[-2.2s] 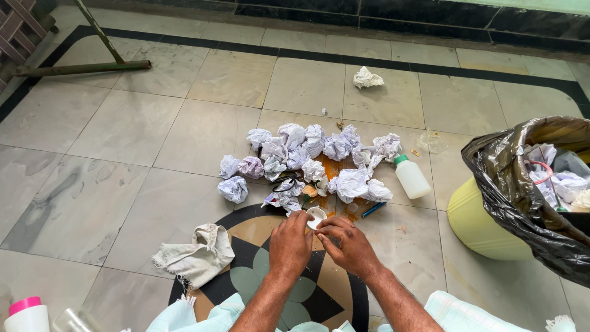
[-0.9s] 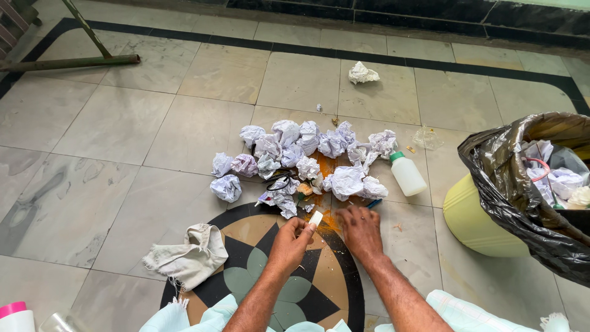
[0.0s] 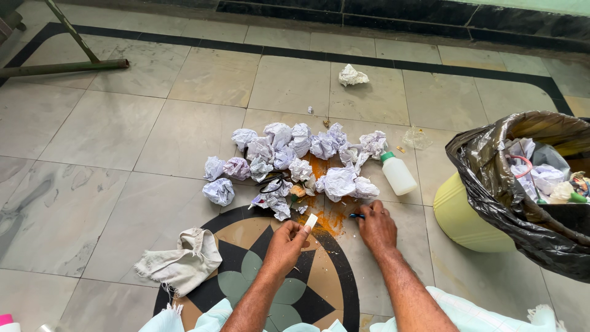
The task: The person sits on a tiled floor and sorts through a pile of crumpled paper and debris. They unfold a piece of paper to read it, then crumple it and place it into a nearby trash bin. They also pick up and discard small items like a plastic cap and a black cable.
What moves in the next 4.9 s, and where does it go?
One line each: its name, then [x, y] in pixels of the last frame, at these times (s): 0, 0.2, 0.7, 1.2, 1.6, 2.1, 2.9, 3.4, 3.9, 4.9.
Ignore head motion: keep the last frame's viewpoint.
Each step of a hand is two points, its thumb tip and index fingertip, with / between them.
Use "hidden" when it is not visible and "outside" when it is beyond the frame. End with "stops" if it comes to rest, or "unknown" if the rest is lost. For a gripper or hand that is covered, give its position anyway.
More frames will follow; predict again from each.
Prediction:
white plastic cap: [311, 221] [310, 218] [318, 220] [325, 230] [327, 235] [318, 236] [319, 236] [316, 229] [322, 236] [420, 195]
small blue pen: [357, 216] [342, 208] [325, 241] [348, 233] [341, 240] [339, 244] [337, 244] [343, 231] [347, 251] [551, 216]
left hand: [307, 227]/[307, 233] [307, 224]/[307, 230] [309, 227]/[317, 234] [318, 233]/[324, 241] [322, 237]/[330, 244] [331, 247]/[331, 245] [330, 249]/[330, 245] [320, 244]/[322, 237] [323, 250]/[328, 238] [449, 213]/[449, 194]
right hand: [357, 221]/[361, 210] [343, 215]/[344, 209] [338, 220]/[334, 212] [359, 221]/[354, 209] [347, 225]/[340, 217] [344, 228]/[335, 221] [343, 229]/[338, 224] [355, 217]/[354, 208] [345, 223]/[339, 218] [466, 203]/[464, 187]

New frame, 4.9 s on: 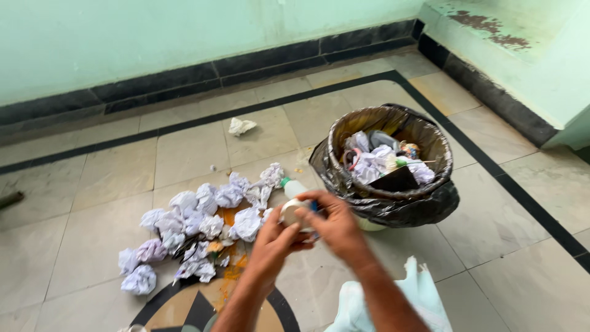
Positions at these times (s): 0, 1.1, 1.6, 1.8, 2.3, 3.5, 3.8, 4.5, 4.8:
white plastic cap: [294, 213] [375, 147] stops
crumpled paper ball with writing: [272, 174] [272, 174] [272, 174] [272, 174] [272, 174] [272, 174] [272, 174] [272, 174] [259, 171]
left hand: [296, 224]/[298, 206] [363, 177]/[352, 157] [367, 185]/[352, 157] [348, 242]/[326, 201] [252, 326]/[234, 275] [150, 239]/[115, 229] [177, 245]/[148, 227] [181, 239]/[144, 222] [185, 214]/[157, 203]
right hand: [298, 212]/[296, 199] [376, 165]/[362, 153] [364, 165]/[359, 157] [358, 164]/[356, 158] [243, 271]/[233, 271] [172, 225]/[170, 196] [174, 241]/[169, 215] [209, 217]/[206, 195] [236, 175]/[247, 160]

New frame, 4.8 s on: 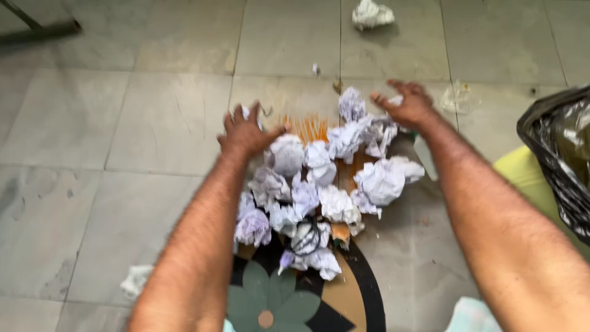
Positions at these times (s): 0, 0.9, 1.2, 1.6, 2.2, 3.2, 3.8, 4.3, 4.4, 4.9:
black cable: [305, 237] [305, 237] [305, 237] [305, 237] [305, 237] [291, 235] [322, 235] [322, 229] [323, 230] [333, 224]
round bluish crumpled paper ball: [212, 184] [212, 184] [223, 200] [243, 231] [230, 270] stops
pinkish-purple crumpled paper ball: [252, 228] [231, 310] outside stops
white crumpled paper ball: [248, 115] [270, 174] stops
crumpled paper ball with writing: [395, 101] [419, 170] stops
large white crumpled paper ball: [380, 182] [385, 208] [399, 242] stops
flattened crumpled paper scrap: [317, 259] [317, 259] [317, 259] [309, 253] [325, 288] [320, 285] [332, 300] stops
left hand: [290, 130]/[256, 99] [245, 205]/[208, 180] [221, 241]/[198, 219] [251, 251]/[238, 225] [312, 311]/[281, 288] [287, 279]/[281, 271] [319, 289]/[317, 291] [313, 286]/[322, 280] [308, 286]/[315, 264] [306, 279]/[314, 250]
right hand: [367, 98]/[385, 79] [370, 204]/[377, 181] [313, 329]/[311, 307] [315, 315]/[305, 296] [352, 326]/[343, 299] [332, 309]/[327, 288] [348, 277]/[345, 248] [368, 269]/[367, 238] [376, 264]/[376, 232] [387, 256]/[380, 229]

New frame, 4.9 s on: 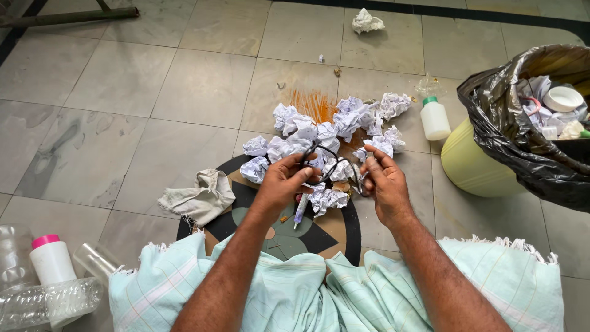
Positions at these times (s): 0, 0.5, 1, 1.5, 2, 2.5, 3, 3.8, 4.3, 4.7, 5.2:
black cable: [329, 166] [323, 158] [326, 156] [331, 159] [335, 163] [328, 179] [328, 188] [331, 191] [324, 181] [323, 153] [333, 148]
left hand: [310, 168]/[316, 155] [300, 160]/[308, 152] [304, 166]/[310, 159] [307, 168]/[311, 163] [320, 173]/[325, 170] [337, 188]/[337, 181] [329, 185]/[335, 182] [329, 187]/[335, 181] [327, 182]/[330, 177] [303, 154]/[311, 158] [313, 156]/[318, 156]
right hand: [368, 161]/[364, 147] [385, 157]/[378, 147] [350, 166]/[344, 155] [364, 158]/[355, 149] [360, 157]/[356, 146] [342, 181]/[340, 173] [437, 236]/[433, 213] [465, 217]/[465, 206] [332, 184]/[332, 165] [347, 152]/[337, 148] [371, 139]/[338, 149]

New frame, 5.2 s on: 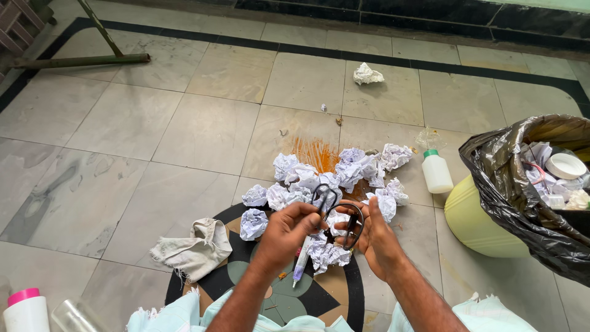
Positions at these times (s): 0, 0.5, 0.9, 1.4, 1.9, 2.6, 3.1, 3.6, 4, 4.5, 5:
black cable: [339, 216] [346, 228] [377, 213] [394, 203] [354, 210] [337, 212] [338, 214] [339, 223] [336, 230] [328, 217] [325, 216]
left hand: [317, 216]/[322, 215] [326, 231]/[325, 210] [308, 215]/[309, 211] [310, 230]/[317, 225] [304, 213]/[304, 211] [306, 215]/[304, 214] [308, 217]/[305, 215] [305, 210]/[310, 205] [311, 218]/[314, 214] [293, 206]/[294, 196] [285, 203]/[286, 192]
right hand: [377, 199]/[342, 204] [350, 217]/[337, 211] [398, 200]/[376, 187] [415, 190]/[398, 179] [370, 206]/[358, 200] [349, 217]/[344, 218] [351, 215]/[345, 218] [345, 219]/[340, 215] [355, 209]/[344, 209] [350, 215]/[344, 209] [353, 214]/[342, 213]

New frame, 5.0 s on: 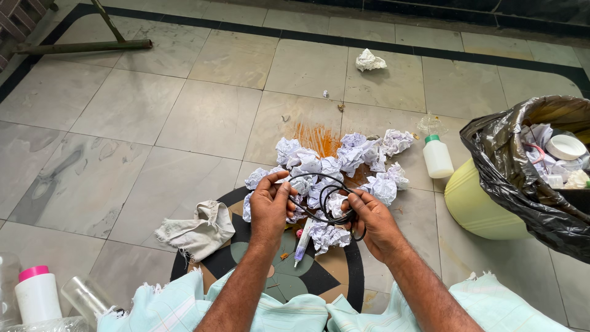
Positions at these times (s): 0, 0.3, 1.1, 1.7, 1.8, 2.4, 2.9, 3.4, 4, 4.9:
black cable: [326, 198] [324, 198] [332, 200] [338, 208] [338, 210] [332, 213] [340, 208] [330, 210] [324, 211] [322, 215]
left hand: [287, 186]/[288, 175] [277, 178]/[279, 169] [303, 201]/[307, 189] [323, 207]/[321, 189] [324, 209]/[324, 200] [319, 197]/[328, 208] [317, 198]/[327, 211] [316, 199]/[323, 199] [316, 200]/[318, 194] [311, 198]/[314, 194]
right hand: [353, 196]/[343, 196] [346, 206]/[340, 195] [352, 198]/[346, 195] [351, 198]/[345, 189] [350, 199]/[343, 190] [342, 205]/[336, 193] [346, 202]/[340, 192] [353, 198]/[343, 185] [342, 207]/[340, 188] [357, 195]/[349, 197]

